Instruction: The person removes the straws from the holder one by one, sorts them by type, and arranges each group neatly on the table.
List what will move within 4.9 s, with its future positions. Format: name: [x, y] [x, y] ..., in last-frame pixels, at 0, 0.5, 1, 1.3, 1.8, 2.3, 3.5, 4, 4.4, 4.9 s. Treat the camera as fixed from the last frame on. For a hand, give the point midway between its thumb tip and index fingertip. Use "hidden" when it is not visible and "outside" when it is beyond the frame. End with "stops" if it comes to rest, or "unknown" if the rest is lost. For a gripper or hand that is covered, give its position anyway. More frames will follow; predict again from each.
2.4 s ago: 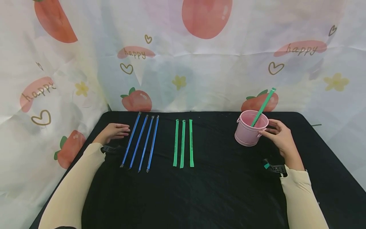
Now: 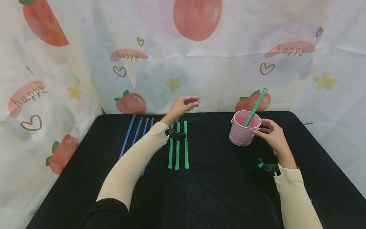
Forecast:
green wrapped straw: [254, 110] [254, 110] [254, 110] [254, 110] [254, 110] [254, 110] [268, 115] [267, 113] [258, 107] [249, 97]
left hand: [205, 102] [222, 102] [244, 104] [251, 106] [257, 108] [260, 108] [271, 119] [270, 118] [265, 108] [256, 93]

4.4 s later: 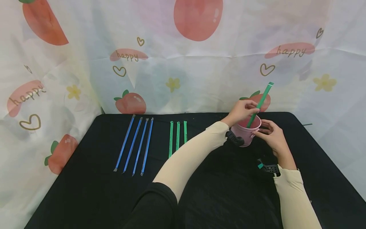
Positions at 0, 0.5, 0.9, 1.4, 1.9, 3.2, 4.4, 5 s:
green wrapped straw: [258, 108] [249, 98] [241, 89] [230, 87] [216, 100] [194, 137] [194, 144] [193, 145]
left hand: [265, 109] [256, 94] [249, 84] [238, 81] [224, 92] [200, 127] [199, 135] [199, 134]

